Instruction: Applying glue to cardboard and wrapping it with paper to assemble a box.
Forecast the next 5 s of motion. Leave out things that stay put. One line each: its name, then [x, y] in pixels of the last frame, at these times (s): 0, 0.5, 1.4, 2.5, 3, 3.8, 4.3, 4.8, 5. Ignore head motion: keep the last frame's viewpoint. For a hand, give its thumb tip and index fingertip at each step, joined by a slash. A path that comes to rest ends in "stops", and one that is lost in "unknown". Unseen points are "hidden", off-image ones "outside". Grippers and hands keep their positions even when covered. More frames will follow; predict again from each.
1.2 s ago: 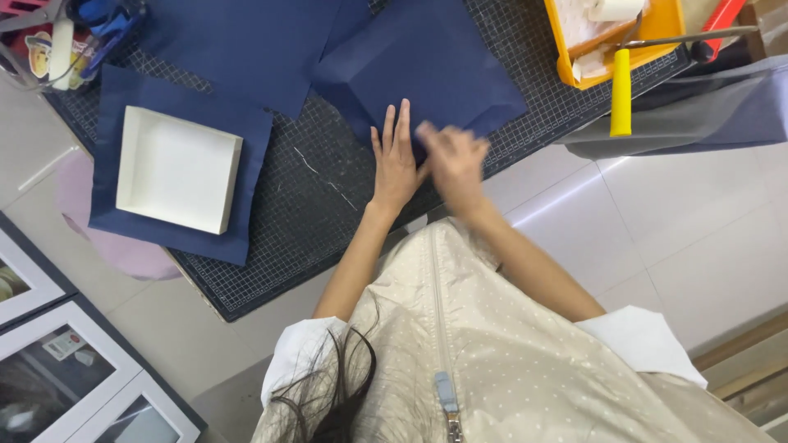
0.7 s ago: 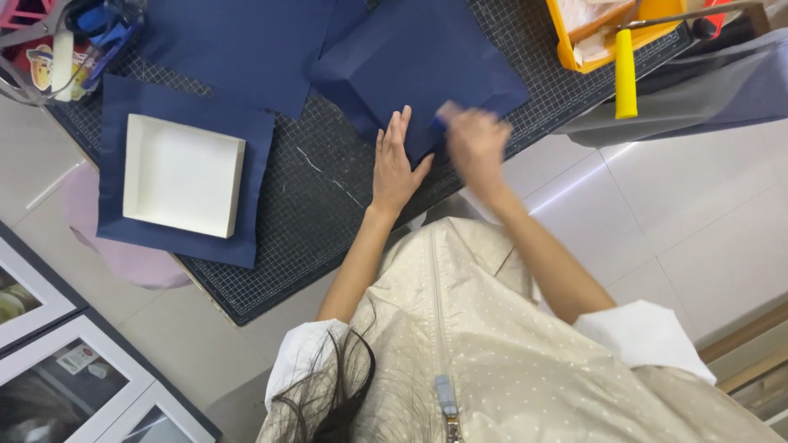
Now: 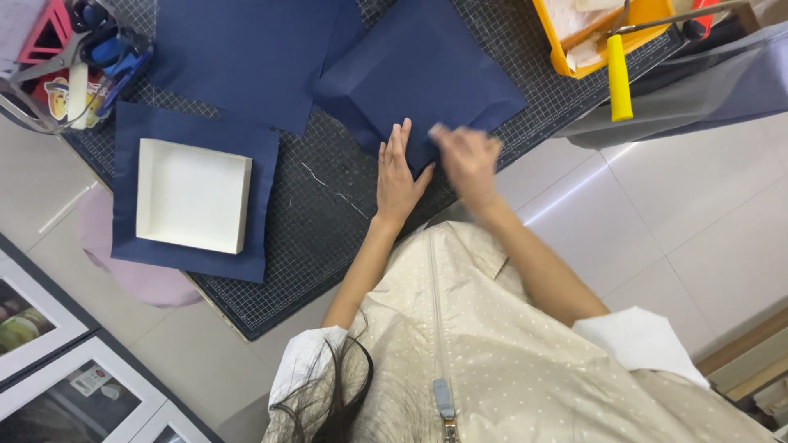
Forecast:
blue plastic scraper: [444, 143] [456, 143] [436, 157] [475, 123] [391, 163] [387, 72] [370, 71] [332, 105] [389, 166]
box covered with navy paper: [421, 76] [422, 90] [409, 95] [410, 99] [412, 96] [400, 96] stops
left hand: [434, 162]/[397, 129] [380, 117]/[363, 80] [435, 176]/[413, 133] [431, 179]/[402, 147] [422, 182]/[376, 154] [426, 177]/[367, 152] [427, 175]/[367, 150] [427, 175]/[368, 152] [432, 180]/[373, 148]
right hand: [449, 141]/[437, 129] [451, 132]/[470, 116] [446, 163]/[437, 147] [476, 132]/[479, 107] [399, 166]/[386, 149] [403, 81]/[392, 52] [387, 77]/[373, 55] [342, 112]/[321, 89] [400, 164]/[383, 165]

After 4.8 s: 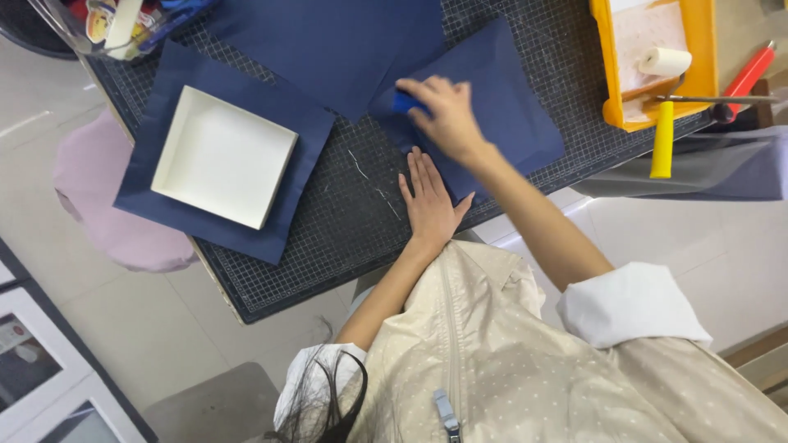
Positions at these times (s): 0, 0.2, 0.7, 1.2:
blue plastic scraper: [405, 102] [444, 175] [451, 189] [444, 125]
right hand: [412, 112]/[400, 84] [455, 176]/[440, 174] [462, 186]/[448, 182] [453, 131]/[441, 123]

